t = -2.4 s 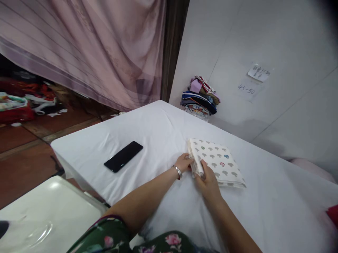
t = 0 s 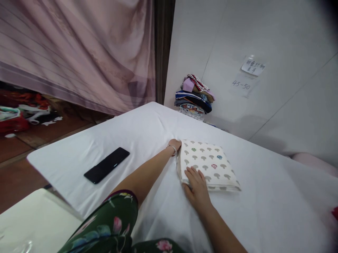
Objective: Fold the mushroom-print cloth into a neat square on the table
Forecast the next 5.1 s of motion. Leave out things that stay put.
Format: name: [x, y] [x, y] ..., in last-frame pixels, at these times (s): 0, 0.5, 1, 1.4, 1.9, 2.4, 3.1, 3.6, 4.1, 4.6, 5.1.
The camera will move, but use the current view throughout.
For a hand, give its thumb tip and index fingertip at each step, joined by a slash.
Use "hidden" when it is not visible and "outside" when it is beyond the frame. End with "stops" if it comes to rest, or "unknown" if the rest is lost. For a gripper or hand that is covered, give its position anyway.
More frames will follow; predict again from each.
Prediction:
right hand: [187, 184]/[184, 172] [187, 184]/[184, 172] [187, 184]/[183, 172] [187, 184]/[183, 172] [190, 182]/[188, 168] [216, 168]/[219, 160] [215, 157]/[218, 150] [213, 154]/[215, 148] [229, 169]/[229, 168] [231, 172]/[228, 173] [232, 173]/[228, 173]

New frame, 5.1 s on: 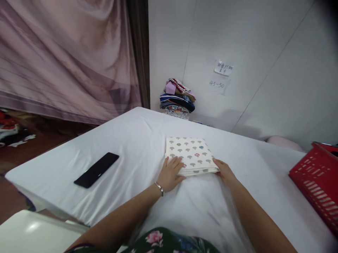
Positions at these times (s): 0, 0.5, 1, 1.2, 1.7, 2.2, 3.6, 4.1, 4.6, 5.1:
mushroom-print cloth: [190, 155] [190, 156] [191, 155] [191, 154] [191, 156] [196, 155] [189, 183] stops
left hand: [183, 175]/[184, 163] [176, 174]/[183, 164] [175, 172]/[186, 163] [176, 172]/[186, 161] [173, 169]/[184, 159] [176, 164]/[188, 154] [166, 167]/[163, 156] [165, 168]/[165, 164] [165, 168]/[164, 168] [164, 168]/[163, 168]
right hand: [212, 159]/[211, 160] [216, 159]/[213, 158] [217, 155]/[214, 152] [216, 155]/[214, 152] [217, 160]/[217, 154] [225, 158]/[223, 155] [194, 149]/[194, 147] [184, 153]/[179, 149] [183, 156]/[179, 156] [181, 153]/[179, 155]

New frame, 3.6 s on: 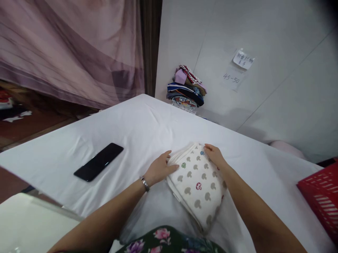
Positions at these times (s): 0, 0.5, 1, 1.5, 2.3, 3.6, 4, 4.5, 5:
mushroom-print cloth: [198, 184] [197, 185] [197, 185] [197, 185] [196, 184] [202, 176] stops
left hand: [176, 166]/[171, 152] [174, 166]/[173, 161] [174, 167]/[172, 166] [172, 166]/[172, 167] [173, 164]/[172, 163] [188, 148]/[184, 146] [195, 146]/[191, 144] [202, 149]/[201, 148] [202, 151]/[200, 148]
right hand: [204, 148]/[204, 145] [193, 151]/[189, 147] [192, 155]/[188, 154] [191, 152]/[188, 153] [191, 151]/[187, 151] [220, 165]/[219, 168] [231, 172]/[229, 170] [214, 154]/[211, 152] [213, 155]/[211, 153]

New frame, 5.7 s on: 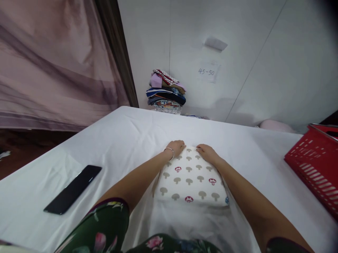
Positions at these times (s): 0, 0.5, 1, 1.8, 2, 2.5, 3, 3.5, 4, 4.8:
left hand: [185, 146]/[184, 147] [184, 147]/[185, 146] [187, 156]/[187, 149] [171, 152]/[167, 144] [163, 159]/[162, 159] [167, 157]/[162, 158] [166, 158]/[164, 163] [169, 153]/[165, 158] [166, 152]/[164, 157] [167, 144]/[167, 150]
right hand: [198, 149]/[196, 149] [188, 155]/[188, 146] [190, 156]/[192, 146] [195, 159]/[196, 149] [200, 169]/[200, 159] [215, 163]/[215, 157] [213, 166]/[214, 160] [215, 160]/[216, 156] [212, 156]/[213, 152] [207, 148]/[207, 149]

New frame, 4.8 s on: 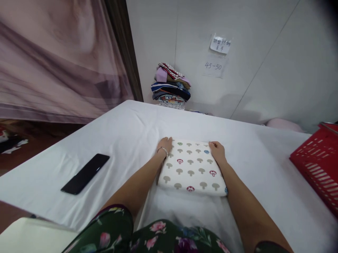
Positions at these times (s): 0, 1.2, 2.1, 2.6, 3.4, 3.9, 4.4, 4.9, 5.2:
left hand: [170, 138]/[170, 143] [180, 156]/[176, 145] [168, 171]/[160, 176] [165, 168]/[160, 175] [169, 156]/[163, 163] [168, 153]/[164, 160] [168, 148]/[166, 153] [169, 143]/[167, 148] [174, 141]/[171, 136]
right hand: [209, 143]/[209, 145] [199, 165]/[201, 154] [220, 175]/[223, 168] [218, 176]/[220, 168] [219, 166]/[221, 160] [215, 159]/[218, 154] [211, 150]/[214, 147] [210, 144]/[212, 142] [212, 144]/[215, 143]

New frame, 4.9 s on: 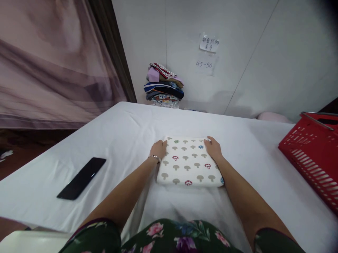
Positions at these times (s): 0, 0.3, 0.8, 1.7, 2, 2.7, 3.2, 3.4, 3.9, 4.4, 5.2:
left hand: [166, 141]/[165, 146] [171, 140]/[167, 135] [175, 143]/[171, 136] [177, 144]/[171, 137] [176, 144]/[171, 137] [178, 179]/[177, 162] [169, 188]/[178, 172] [170, 180]/[171, 165] [170, 175]/[169, 163] stops
right hand: [206, 140]/[208, 137] [207, 140]/[210, 138] [205, 139]/[208, 138] [205, 138]/[208, 137] [204, 139]/[207, 137] [219, 178]/[222, 169] [220, 177]/[221, 169] [220, 177]/[224, 166] [201, 184]/[201, 170] [203, 181]/[201, 166] [207, 178]/[206, 164]

